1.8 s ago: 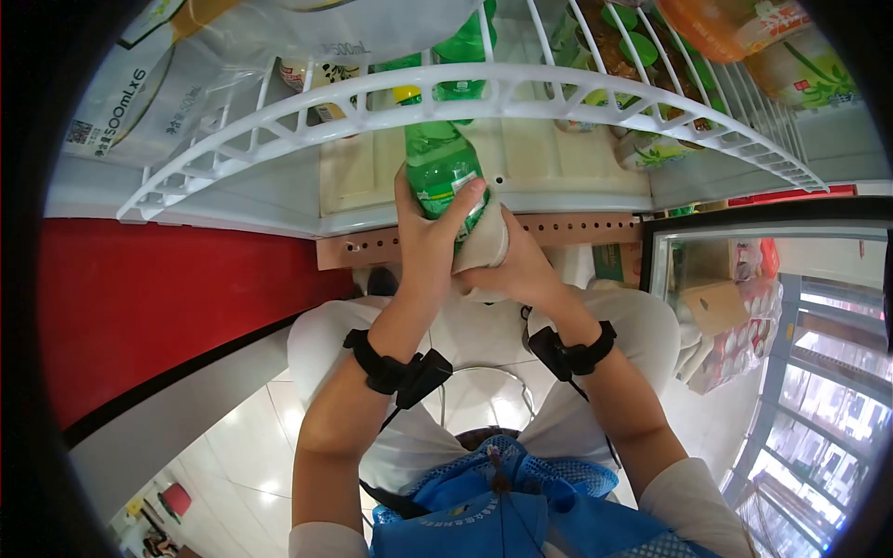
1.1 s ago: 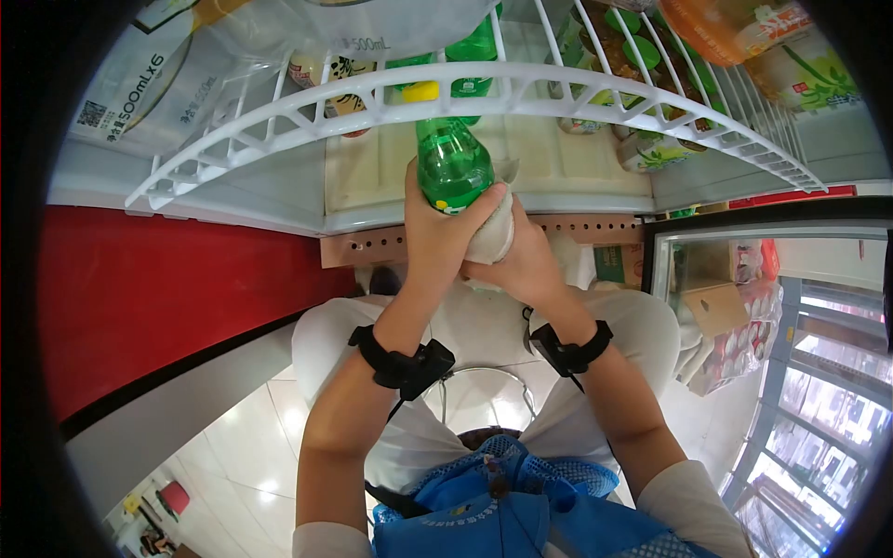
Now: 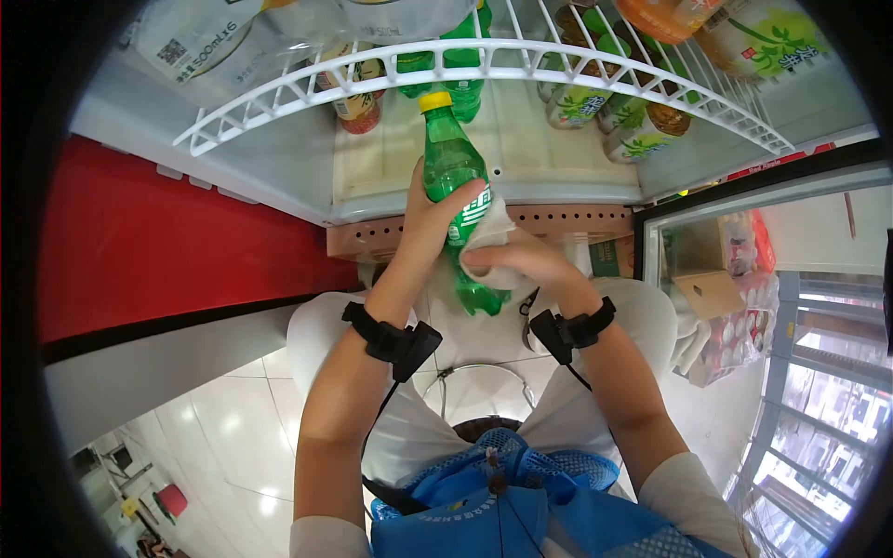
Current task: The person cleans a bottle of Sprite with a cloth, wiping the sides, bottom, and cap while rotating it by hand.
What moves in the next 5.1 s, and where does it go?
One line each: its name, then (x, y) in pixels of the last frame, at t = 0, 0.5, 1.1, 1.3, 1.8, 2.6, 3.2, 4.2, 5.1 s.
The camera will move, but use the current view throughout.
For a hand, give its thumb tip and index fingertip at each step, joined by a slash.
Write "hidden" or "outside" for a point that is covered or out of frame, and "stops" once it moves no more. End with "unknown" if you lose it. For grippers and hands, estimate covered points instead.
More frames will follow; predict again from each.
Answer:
green Sprite bottle with yellow cap: (462, 202) (470, 184) (465, 175) (451, 164) (436, 148) (431, 151) (448, 163) (466, 170) (448, 187)
off-white cleaning cloth: (494, 244) (495, 215) (496, 209) (497, 205) (495, 215) (459, 205) (472, 294) (494, 181) (483, 271)
left hand: (476, 181)/(463, 161) (507, 179)/(459, 141) (477, 129)/(451, 116) (463, 108)/(455, 100) (442, 101)/(400, 86) (438, 110)/(422, 100) (431, 103)/(438, 98) (474, 129)/(466, 124) (418, 120)/(412, 103)
right hand: (468, 259)/(460, 235) (469, 260)/(498, 190) (472, 231)/(461, 191) (489, 163)/(450, 179) (493, 197)/(472, 199) (435, 217)/(456, 176) (469, 186)/(435, 205) (493, 175)/(478, 171) (470, 188)/(448, 205)

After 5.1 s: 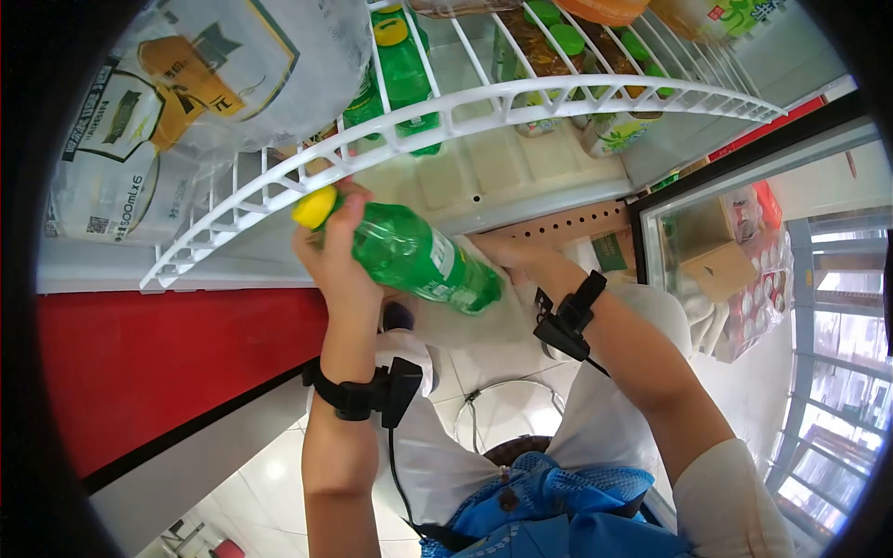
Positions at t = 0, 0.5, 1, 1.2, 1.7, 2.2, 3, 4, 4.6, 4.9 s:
green Sprite bottle with yellow cap: (412, 257) (369, 235) (417, 254) (427, 261) (375, 236) (368, 235) (417, 268) (368, 238) (373, 238) (394, 241)
off-white cleaning cloth: (477, 314) (461, 234) (451, 222) (470, 251) (450, 298) (429, 226) (472, 266) (463, 278) (412, 233) (427, 218)
left hand: (361, 198)/(354, 174) (297, 192)/(308, 199) (435, 204)/(425, 198) (428, 209)/(432, 186) (297, 182)/(300, 175) (316, 187)/(330, 187) (425, 214)/(416, 193) (301, 184)/(311, 182) (355, 182)/(349, 181) (392, 184)/(389, 193)
right hand: (446, 233)/(429, 252) (462, 220)/(455, 225) (449, 212)/(440, 199) (434, 209)/(409, 224) (440, 210)/(414, 232) (426, 229)/(429, 218) (418, 228)/(406, 254) (448, 218)/(457, 217) (414, 234)/(410, 196) (416, 215)/(406, 194)

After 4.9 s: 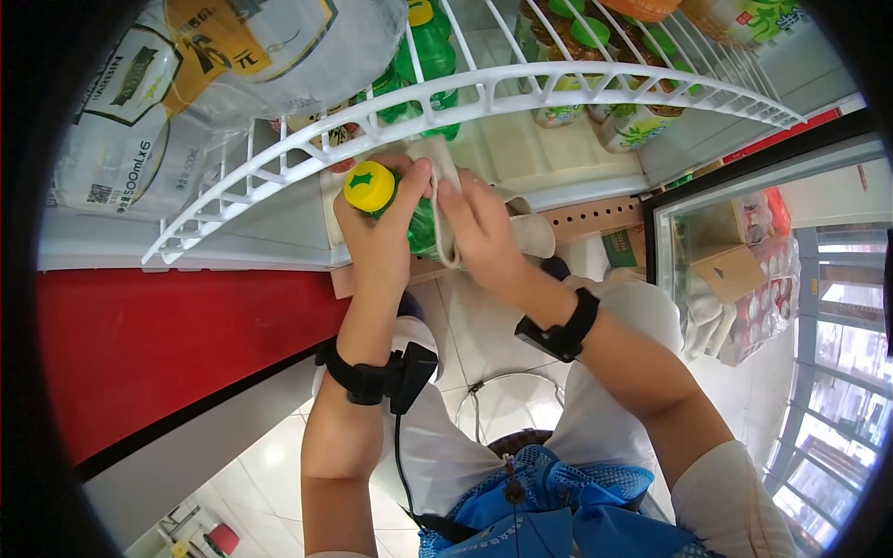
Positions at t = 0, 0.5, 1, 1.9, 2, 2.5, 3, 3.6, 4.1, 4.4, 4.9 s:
green Sprite bottle with yellow cap: (414, 223) (410, 237) (376, 200) (421, 223) (428, 225) (400, 210) (385, 201) (357, 196) (343, 192) (340, 197) (385, 199)
off-white cleaning cloth: (446, 202) (494, 303) (471, 239) (452, 223) (464, 223) (462, 277) (460, 210) (470, 223) (396, 200) (399, 223) (422, 218)
left hand: (415, 164)/(411, 173) (332, 163)/(340, 162) (282, 164)/(298, 152) (424, 174)/(412, 177) (409, 173)/(404, 169) (347, 165)/(342, 161) (319, 162)/(327, 159) (277, 174)/(289, 167) (322, 156)/(322, 152) (316, 159)/(319, 154) (383, 157)/(383, 155)
right hand: (436, 197)/(426, 177) (451, 220)/(438, 234) (482, 185)/(459, 194) (437, 190)/(432, 172) (439, 192)/(424, 187) (472, 191)/(441, 209) (467, 220)/(487, 188) (497, 182)/(476, 180) (438, 249)/(417, 187) (432, 275)/(416, 186) (430, 251)/(431, 166)

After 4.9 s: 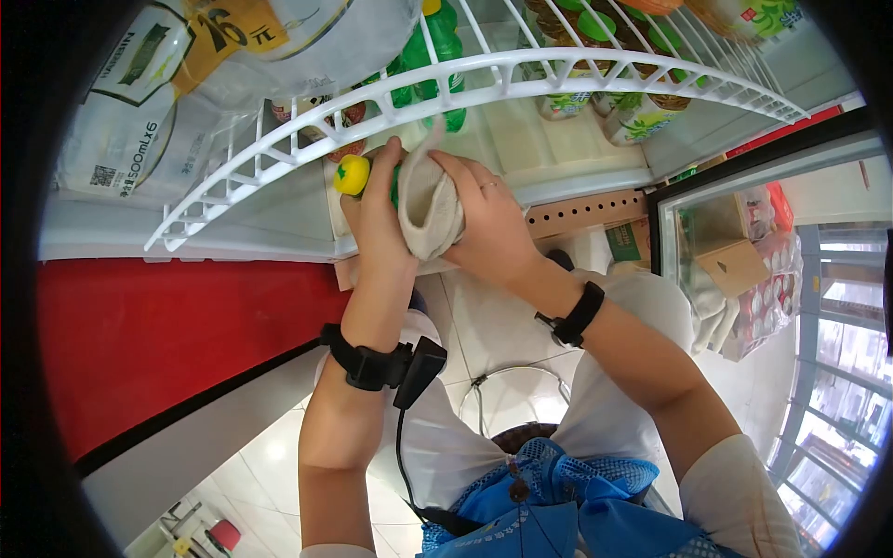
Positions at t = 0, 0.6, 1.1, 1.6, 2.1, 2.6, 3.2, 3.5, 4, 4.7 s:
green Sprite bottle with yellow cap: (392, 187) (388, 200) (385, 194) (388, 200) (400, 214) (399, 194) (454, 246) (413, 227) (424, 198) (402, 239)
off-white cleaning cloth: (428, 206) (485, 193) (476, 201) (457, 218) (498, 255) (486, 205) (510, 222) (482, 227) (459, 226) (495, 235)
left hand: (390, 145)/(390, 143) (336, 147)/(328, 133) (331, 147)/(328, 137) (348, 147)/(343, 134) (317, 160)/(326, 167) (343, 147)/(347, 153) (467, 184)/(454, 191) (374, 148)/(364, 132) (420, 142)/(416, 136) (350, 151)/(348, 111)
right hand: (436, 240)/(438, 154) (465, 195)/(440, 182) (441, 248)/(458, 180) (444, 229)/(442, 182) (492, 175)/(465, 186) (486, 190)/(487, 173) (499, 225)/(480, 210) (444, 216)/(432, 204) (422, 244)/(429, 192) (434, 224)/(434, 207)

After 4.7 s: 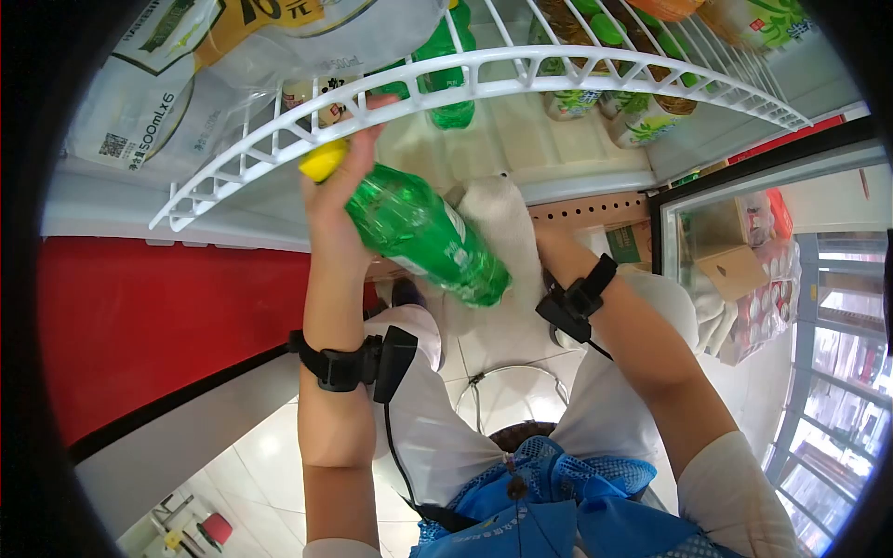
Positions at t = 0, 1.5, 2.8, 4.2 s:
green Sprite bottle with yellow cap: (414, 227) (459, 185) (441, 184) (454, 208)
off-white cleaning cloth: (502, 230) (526, 190) (486, 223) (493, 205)
left hand: (368, 137)/(365, 99) (480, 159)/(437, 108) (440, 131)/(444, 124) (427, 121)/(477, 131)
right hand: (443, 217)/(442, 201) (474, 161)/(468, 134) (465, 200)/(447, 183) (472, 177)/(459, 147)

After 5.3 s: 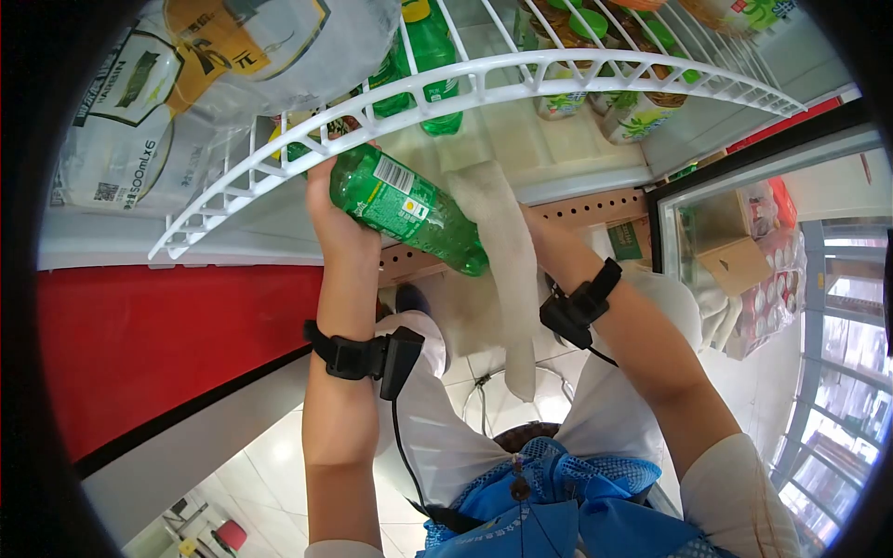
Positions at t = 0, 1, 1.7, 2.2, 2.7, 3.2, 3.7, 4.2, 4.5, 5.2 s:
green Sprite bottle with yellow cap: (391, 197) (391, 194) (378, 180) (376, 194) (383, 187) (391, 191) (391, 179) (376, 194) (361, 186) (367, 187)
off-white cleaning cloth: (502, 258) (471, 254) (467, 261) (478, 258) (454, 229) (483, 265) (442, 230) (465, 266) (450, 254) (459, 231)
left hand: (329, 151)/(342, 132) (349, 146)/(358, 132) (354, 146)/(342, 132) (353, 157)/(348, 144) (369, 157)/(363, 140) (365, 150)/(365, 137) (379, 145)/(366, 132) (338, 152)/(351, 129) (321, 156)/(307, 141) (319, 151)/(332, 141)
right hand: (460, 200)/(446, 206) (452, 185)/(443, 203) (465, 181)/(458, 184) (446, 229)/(432, 206) (455, 189)/(460, 174) (466, 175)/(441, 203) (430, 223)/(450, 177) (450, 189)/(431, 210) (461, 178)/(424, 206) (470, 172)/(463, 173)

